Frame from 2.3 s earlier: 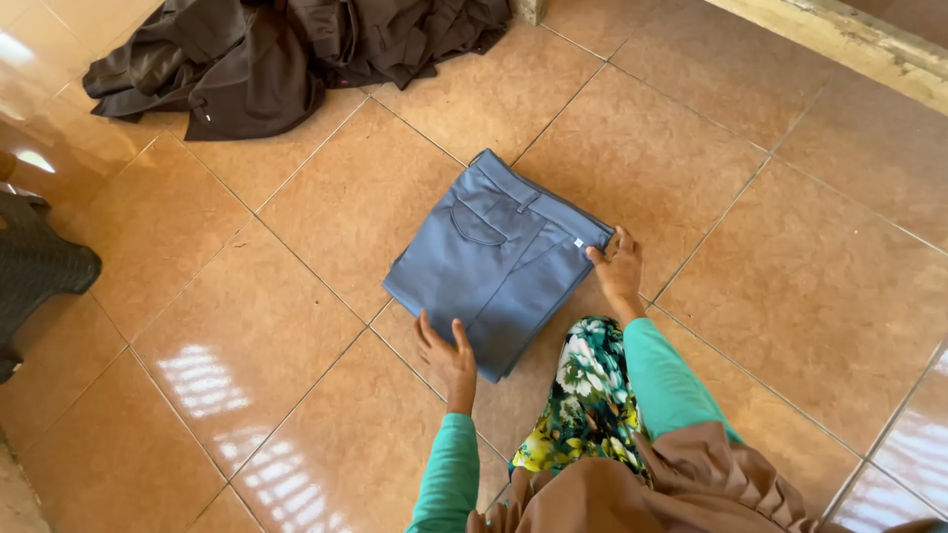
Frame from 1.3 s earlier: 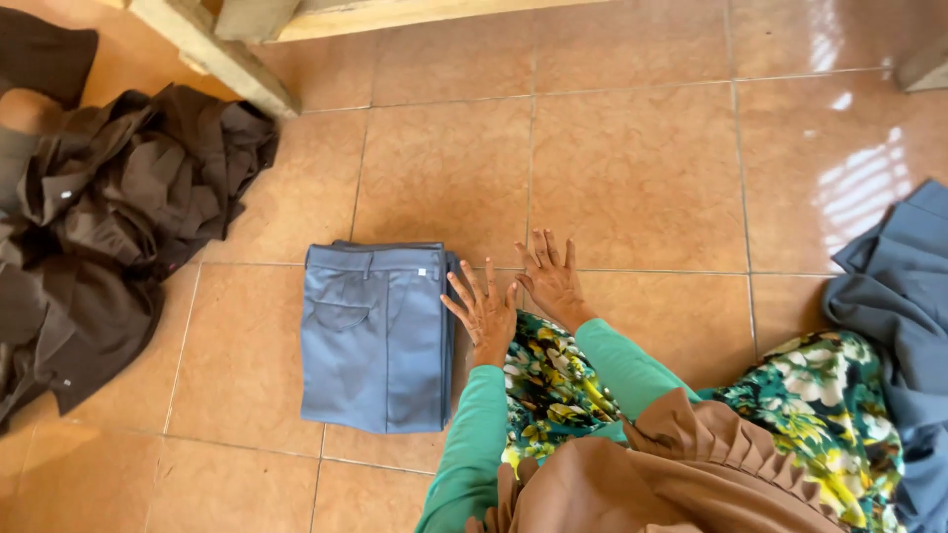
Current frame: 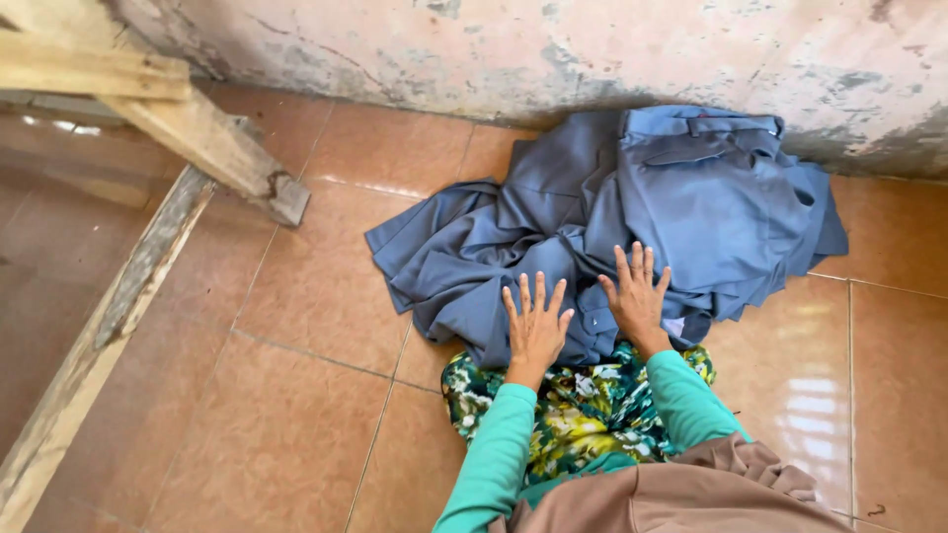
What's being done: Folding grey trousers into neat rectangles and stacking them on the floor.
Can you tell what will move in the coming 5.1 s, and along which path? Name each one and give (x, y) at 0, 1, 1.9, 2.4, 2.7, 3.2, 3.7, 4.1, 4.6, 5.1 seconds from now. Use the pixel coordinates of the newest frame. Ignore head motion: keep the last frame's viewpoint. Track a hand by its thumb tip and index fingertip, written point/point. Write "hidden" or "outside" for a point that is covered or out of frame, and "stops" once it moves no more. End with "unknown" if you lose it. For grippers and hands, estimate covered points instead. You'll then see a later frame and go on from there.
grey trousers: (704, 200) (617, 252) (547, 254) (518, 287) (504, 301) (486, 318) (480, 323) (484, 321) (491, 310) (472, 326)
left hand: (572, 314)/(563, 282) (530, 263)/(511, 258) (460, 296)/(451, 291) (391, 327)/(403, 320) (381, 398)/(391, 381) (410, 408)/(409, 403) (385, 395)/(393, 400) (389, 387)/(410, 401) (375, 419)/(376, 419) (360, 427)/(366, 429)
right hand: (599, 278)/(617, 246) (690, 234)/(714, 211) (491, 283)/(493, 242) (409, 301)/(410, 303) (407, 395)/(404, 399) (380, 378)/(387, 369) (390, 365)/(394, 354) (390, 386)/(393, 384) (386, 368)/(384, 349) (373, 409)/(371, 409)

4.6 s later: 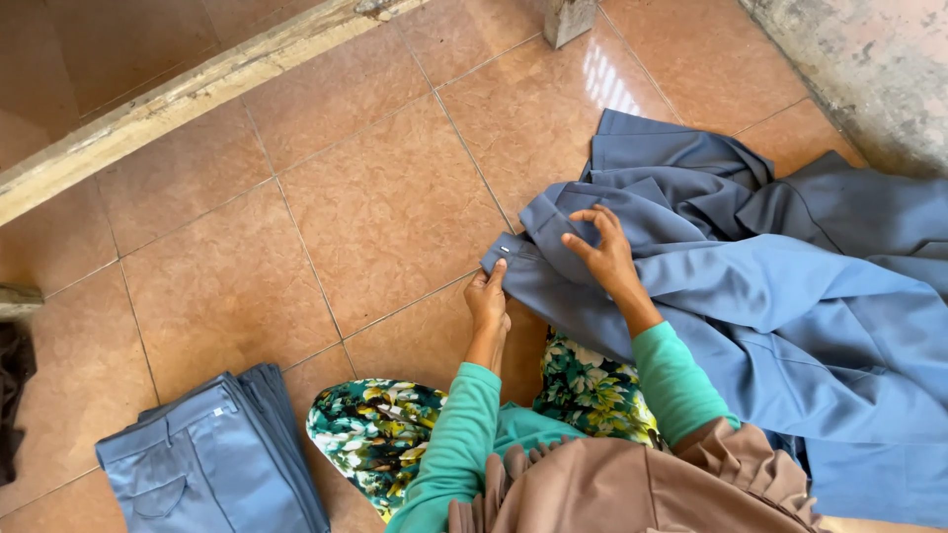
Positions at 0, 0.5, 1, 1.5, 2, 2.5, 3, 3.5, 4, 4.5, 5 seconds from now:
grey trousers: (704, 281) (687, 280) (677, 286) (678, 280) (578, 260) (508, 277) (467, 295) (420, 284) (379, 286) (374, 307) (372, 297)
left hand: (499, 263)/(497, 263) (482, 257)/(479, 262) (490, 232)/(480, 234) (495, 194)/(485, 194) (359, 254)/(345, 270) (267, 332)/(264, 341) (377, 309)/(391, 328) (277, 333)/(298, 348) (250, 345)/(283, 360) (231, 347)/(270, 364) (372, 327)/(383, 342)
right hand: (562, 237)/(574, 220) (523, 257)/(520, 256) (573, 285)/(553, 282) (597, 312)/(610, 316) (510, 286)/(511, 287) (433, 302)/(434, 306) (390, 337)/(397, 341) (480, 342)/(469, 328) (453, 321)/(456, 299) (464, 394)/(458, 369) (451, 362)/(451, 362)

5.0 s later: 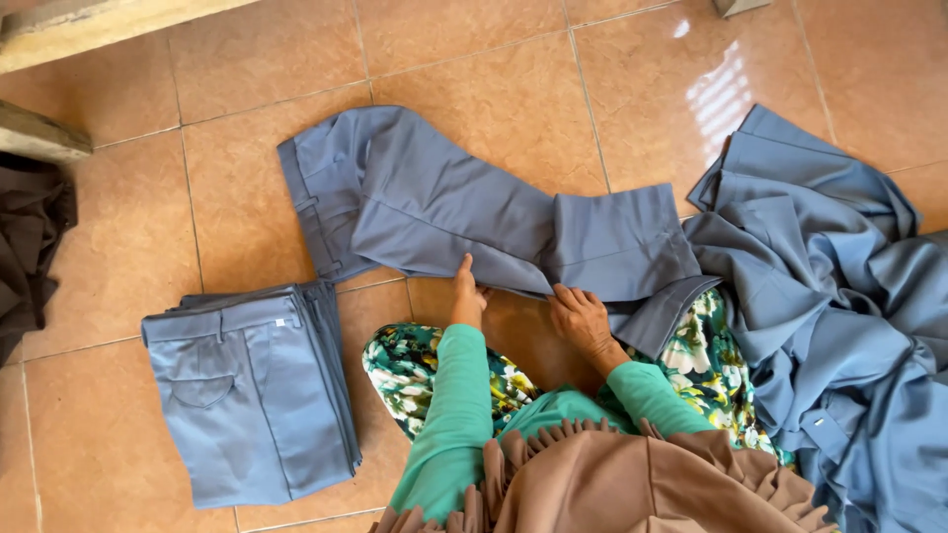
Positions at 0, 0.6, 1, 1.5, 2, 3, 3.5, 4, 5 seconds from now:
grey trousers: (481, 215) (482, 157) (467, 210) (458, 224) (459, 223) (466, 224) (471, 227) (584, 216) (517, 210)
left hand: (467, 245)/(466, 264) (425, 119)/(427, 142) (379, 233)/(382, 257) (458, 281)/(443, 284) (457, 277)/(452, 283) (453, 279)/(451, 288) (467, 265)/(453, 249) (626, 265)/(623, 250) (526, 254)/(532, 246)
right hand: (553, 301)/(551, 301) (654, 182)/(641, 177) (601, 270)/(589, 268) (611, 260)/(627, 247) (614, 244)/(619, 246) (614, 255)/(632, 250) (615, 259)/(628, 252) (811, 264)/(807, 245) (641, 248)/(673, 235)

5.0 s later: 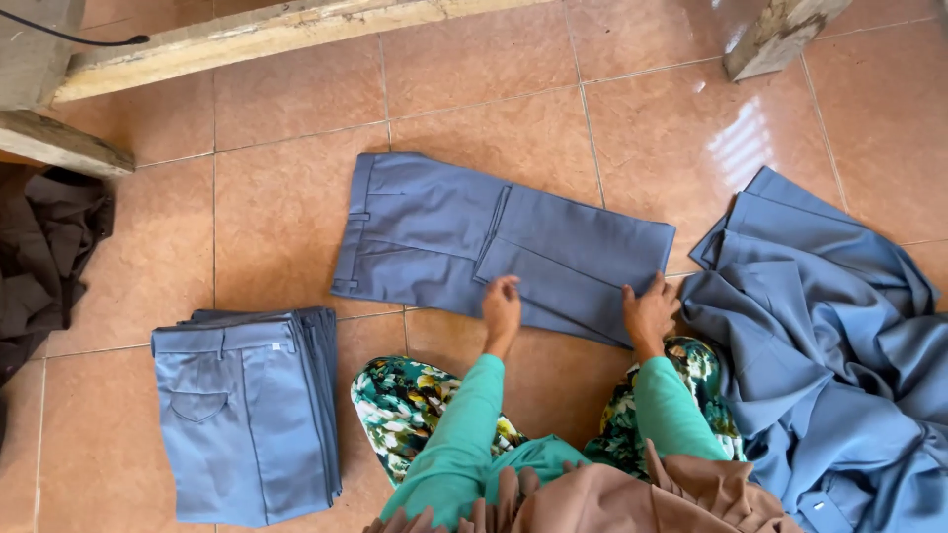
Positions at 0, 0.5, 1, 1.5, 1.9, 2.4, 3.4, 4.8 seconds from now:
grey trousers: (504, 244) (512, 245) (519, 257) (553, 277) (541, 290) (542, 286) (506, 252) (532, 285)
left hand: (511, 288)/(518, 280) (509, 275)/(499, 249) (509, 323)/(513, 284) (616, 388)/(601, 383) (537, 358)/(548, 356) (498, 327)/(468, 319) (526, 263)/(527, 255) (540, 350)/(520, 350)
right hand: (626, 287)/(658, 275) (664, 290)/(674, 289) (658, 279)/(670, 264) (510, 289)/(531, 245) (550, 354)/(558, 322) (549, 371)/(563, 314) (545, 340)/(559, 325) (573, 338)/(581, 332)

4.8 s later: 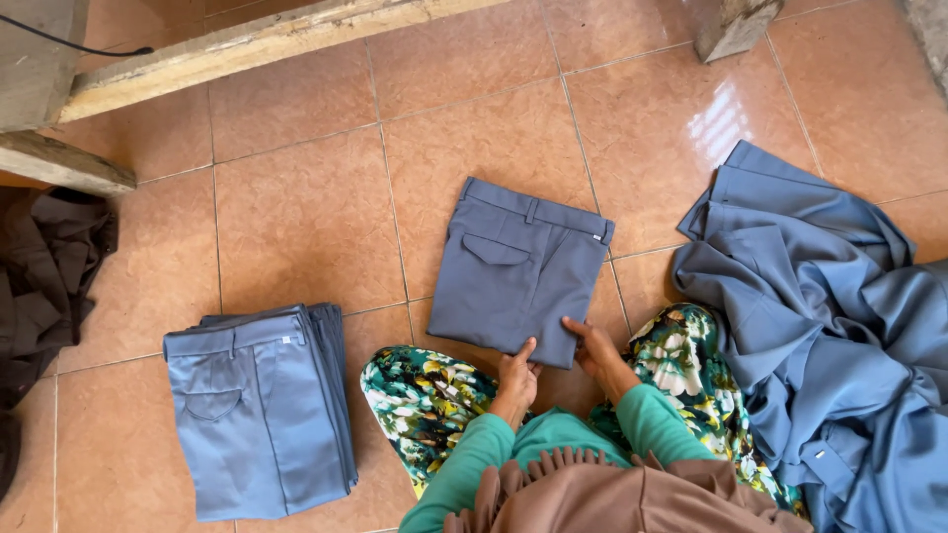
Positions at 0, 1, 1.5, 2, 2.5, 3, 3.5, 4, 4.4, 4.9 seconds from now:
grey trousers: (521, 271) (353, 293) (274, 412) (272, 413) (256, 417) (256, 417) (256, 417) (256, 417) (256, 417) hidden
left hand: (535, 332)/(515, 336) (316, 400)/(304, 382) (304, 492)/(293, 491) (297, 488)/(283, 495) (265, 414)/(223, 412) (290, 389)/(255, 386) (357, 334)/(322, 324) (437, 308)/(417, 293) (632, 279)/(617, 248) (895, 432)/(940, 414)
right hand: (565, 318)/(573, 313) (404, 212)/(398, 199) (308, 349)/(325, 326) (307, 347)/(323, 326) (280, 380)/(258, 350) (308, 367)/(286, 341) (390, 312)/(385, 279) (462, 306)/(468, 274) (645, 281)/(669, 251) (931, 427)/outside

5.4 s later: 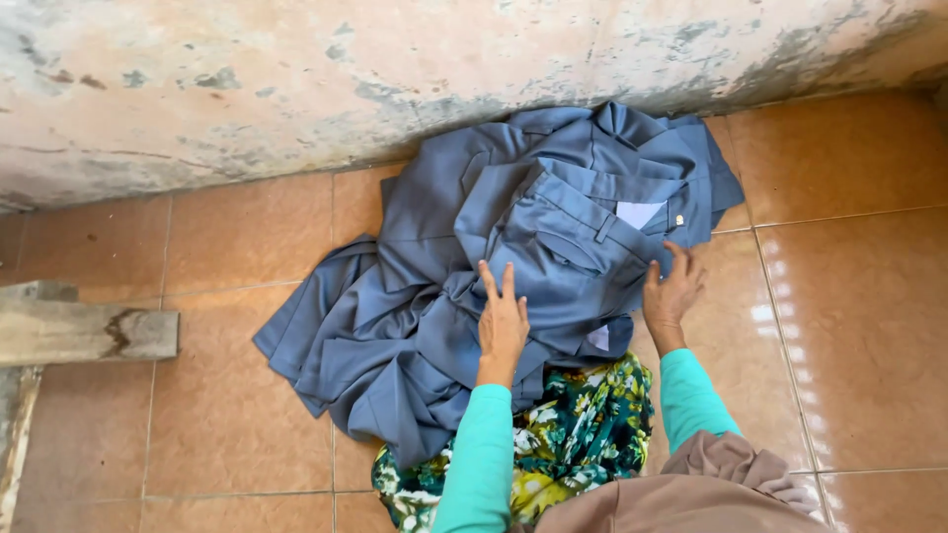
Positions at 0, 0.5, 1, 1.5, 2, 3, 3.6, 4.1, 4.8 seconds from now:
grey trousers: (570, 252) (549, 256) (520, 244) (518, 250) (512, 223) (519, 219) (462, 262) (411, 288) (379, 389)
left hand: (522, 302)/(511, 266) (431, 293)/(424, 276) (576, 278)/(595, 248) (572, 314)/(566, 296) (427, 281)/(435, 282) (416, 337)/(413, 320) (358, 357)/(377, 356) (297, 393)/(300, 391) outside
right hand: (652, 264)/(664, 243) (670, 246)/(703, 234) (601, 231)/(597, 219) (598, 221)/(612, 207) (605, 154)/(628, 148) (594, 199)/(604, 182) (374, 378)/(366, 377) (355, 381)/(352, 383) (375, 462)/(377, 457)

